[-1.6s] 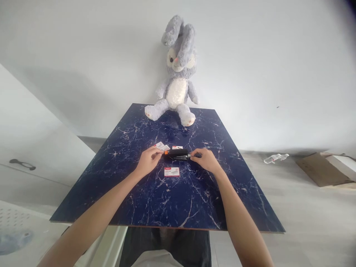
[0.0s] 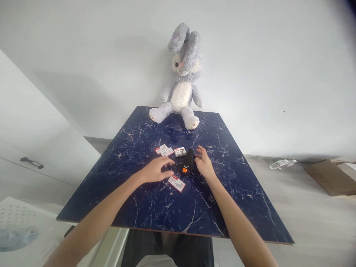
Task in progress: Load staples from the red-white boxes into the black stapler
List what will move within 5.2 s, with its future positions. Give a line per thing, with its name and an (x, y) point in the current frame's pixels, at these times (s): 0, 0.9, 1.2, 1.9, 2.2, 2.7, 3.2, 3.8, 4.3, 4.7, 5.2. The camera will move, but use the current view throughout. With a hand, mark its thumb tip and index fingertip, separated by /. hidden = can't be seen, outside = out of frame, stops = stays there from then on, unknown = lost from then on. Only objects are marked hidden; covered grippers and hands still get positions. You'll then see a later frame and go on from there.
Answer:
red-white staple box: (177, 183) (177, 173) (176, 171) (178, 177) stops
red-white staple box: (167, 152) (167, 152) (167, 152) (168, 157) (169, 162) (176, 171) (177, 175) stops
red-white staple box: (161, 149) (161, 149) (161, 149) (161, 149) (161, 149) (161, 149) (162, 149) (164, 156) (176, 172) stops
left hand: (175, 175)/(177, 165) (173, 174)/(179, 160) (176, 181)/(179, 162) (168, 160)/(170, 155) (168, 168)/(172, 156) (177, 183)/(181, 162) (165, 157)/(166, 149) (165, 164)/(167, 154) (177, 186)/(181, 161) (175, 183)/(179, 158) (177, 180)/(180, 159)
right hand: (196, 159)/(197, 146) (187, 157)/(189, 150) (186, 159)/(187, 152) (183, 163)/(182, 158) stops

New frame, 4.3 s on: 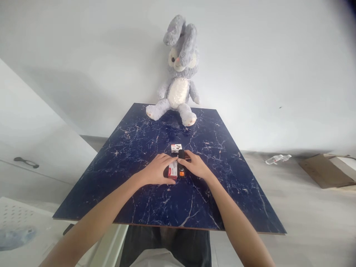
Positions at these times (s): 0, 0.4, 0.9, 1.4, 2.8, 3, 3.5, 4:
black stapler with orange tip: (181, 163) (181, 164) (181, 163) (182, 164) (183, 162) (196, 156) (228, 145) (227, 147)
red-white staple box: (173, 177) (173, 177) (174, 174) (173, 176) (175, 175) (190, 167) (219, 154) (218, 154)
red-white staple box: (173, 174) (173, 174) (174, 171) (173, 173) (175, 172) (189, 164) (220, 151) (218, 151)
red-white staple box: (172, 168) (173, 167) (174, 166) (173, 167) (175, 166) (190, 159) (220, 147) (219, 147)
small white box with black markings: (176, 148) (176, 148) (176, 148) (178, 148) (176, 154) (188, 149) (217, 139) (214, 141)
left hand: (174, 182)/(178, 158) (172, 179)/(175, 155) (174, 176)/(176, 155) (171, 153)/(176, 149) (173, 178)/(174, 147) (186, 171)/(186, 144) (215, 155)/(215, 136) (171, 150)/(171, 152)
right hand: (180, 159)/(179, 154) (180, 160)/(179, 154) (180, 160)/(179, 154) (180, 160)/(179, 154) (182, 158)/(182, 153) (194, 156)/(195, 152) (231, 146)/(234, 142) (174, 151)/(176, 157)

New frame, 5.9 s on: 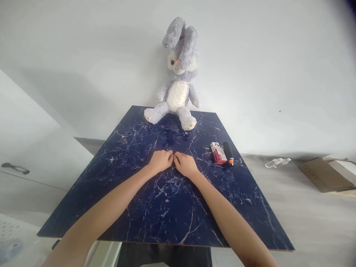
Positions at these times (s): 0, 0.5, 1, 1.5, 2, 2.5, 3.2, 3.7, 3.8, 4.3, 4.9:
black stapler with orange tip: (228, 153) (228, 153) (228, 151) (203, 149) (145, 148) (135, 147) stops
red-white staple box: (219, 161) (219, 161) (219, 161) (196, 159) hidden hidden hidden hidden hidden hidden hidden
red-white staple box: (219, 158) (219, 158) (219, 158) (196, 156) hidden hidden hidden hidden (126, 147) stops
red-white staple box: (220, 154) (220, 154) (220, 154) (196, 152) (136, 149) (125, 147) (126, 146) (122, 145) (120, 144) (119, 141) (127, 147)
small white box with black markings: (215, 146) (215, 146) (215, 146) (192, 145) (141, 140) (135, 139) stops
left hand: (172, 156)/(170, 158) (172, 156)/(170, 158) (146, 154)/(147, 157) (149, 156)/(151, 153) (133, 145)/(129, 137) (126, 153)/(126, 141) (128, 154)/(124, 143) (122, 148)/(123, 145) (118, 145)/(119, 143) (116, 144)/(119, 139) (126, 149)/(128, 144)
right hand: (176, 157)/(176, 160) (175, 157)/(175, 160) (229, 148)/(230, 149) (202, 148)/(201, 152) (143, 144)/(148, 149) (149, 143)/(144, 138) (154, 142)/(151, 134) (149, 145)/(145, 141) (149, 145)/(144, 141) (151, 137)/(152, 136) (153, 145)/(156, 145)

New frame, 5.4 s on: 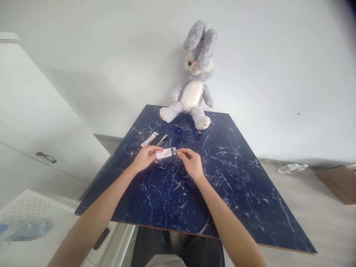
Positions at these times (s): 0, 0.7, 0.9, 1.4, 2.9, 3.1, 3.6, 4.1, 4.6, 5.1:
red-white staple box: (147, 142) (147, 142) (147, 142) (147, 142) (147, 142) (147, 142) (147, 142) (147, 142) (148, 144) (147, 152)
red-white staple box: (164, 154) (171, 155) (171, 154) (148, 135) (141, 139) stops
left hand: (161, 153)/(163, 150) (163, 155)/(168, 151) (166, 158)/(169, 150) (144, 139)/(144, 137) (151, 152)/(152, 143) (151, 151)/(151, 143) (140, 145)/(143, 139) (143, 147)/(146, 142) (147, 146)/(150, 145) (146, 150)/(147, 154)
right hand: (180, 152)/(178, 152) (179, 153)/(180, 151) (181, 151)/(179, 151) (173, 159)/(172, 155) (165, 146)/(161, 135) (165, 146)/(161, 134) (165, 146)/(163, 133) (165, 147)/(161, 135) stops

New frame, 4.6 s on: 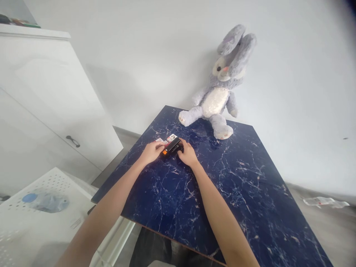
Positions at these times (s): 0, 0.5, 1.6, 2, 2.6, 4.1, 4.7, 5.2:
red-white staple box: (166, 146) (163, 153) (168, 163) (165, 152) hidden hidden (160, 174) (165, 160)
red-white staple box: (159, 141) (159, 141) (159, 141) (159, 141) (154, 136) (149, 153) hidden hidden
left hand: (164, 147)/(167, 147) (163, 152)/(163, 156) (167, 165)/(165, 159) (163, 150)/(156, 150) (164, 149)/(162, 138) (152, 154)/(148, 146) (162, 159)/(156, 146) (167, 147)/(162, 143)
right hand: (181, 152)/(178, 139) (181, 151)/(178, 139) (182, 152)/(177, 140) (182, 153)/(179, 139) (175, 149)/(180, 133) (181, 144)/(176, 137) stops

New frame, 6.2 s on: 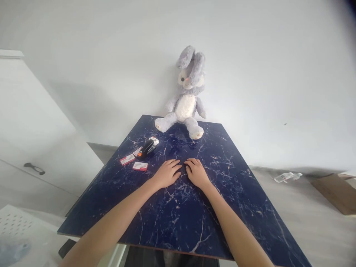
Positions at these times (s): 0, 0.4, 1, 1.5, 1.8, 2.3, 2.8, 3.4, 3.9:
black stapler with orange tip: (146, 149) (146, 149) (156, 157) (183, 172) stops
red-white staple box: (137, 151) (153, 157) (170, 163) (183, 168) stops
red-white staple box: (140, 166) (144, 170) (148, 174) (168, 185) stops
red-white staple box: (127, 159) (127, 159) (149, 162) (171, 166) (168, 166) (168, 162) (169, 163) (171, 163) (171, 163)
small white box with black markings: (154, 140) (154, 140) (171, 152) (192, 166) (197, 167) (205, 168) (212, 168) stops
left hand: (181, 173)/(183, 167) (153, 162)/(150, 149) (155, 166)/(155, 157) (173, 175)/(177, 163) (165, 168)/(171, 164) (167, 166)/(168, 159) (168, 166)/(169, 162) (173, 177)/(177, 166) (168, 188)/(173, 163)
right hand: (189, 166)/(184, 163) (170, 152)/(169, 145) (166, 146)/(162, 151) (196, 164)/(190, 164) (191, 178)/(187, 167) (202, 172)/(197, 164) (197, 178)/(188, 168) (196, 171)/(190, 166) (189, 181)/(186, 170)

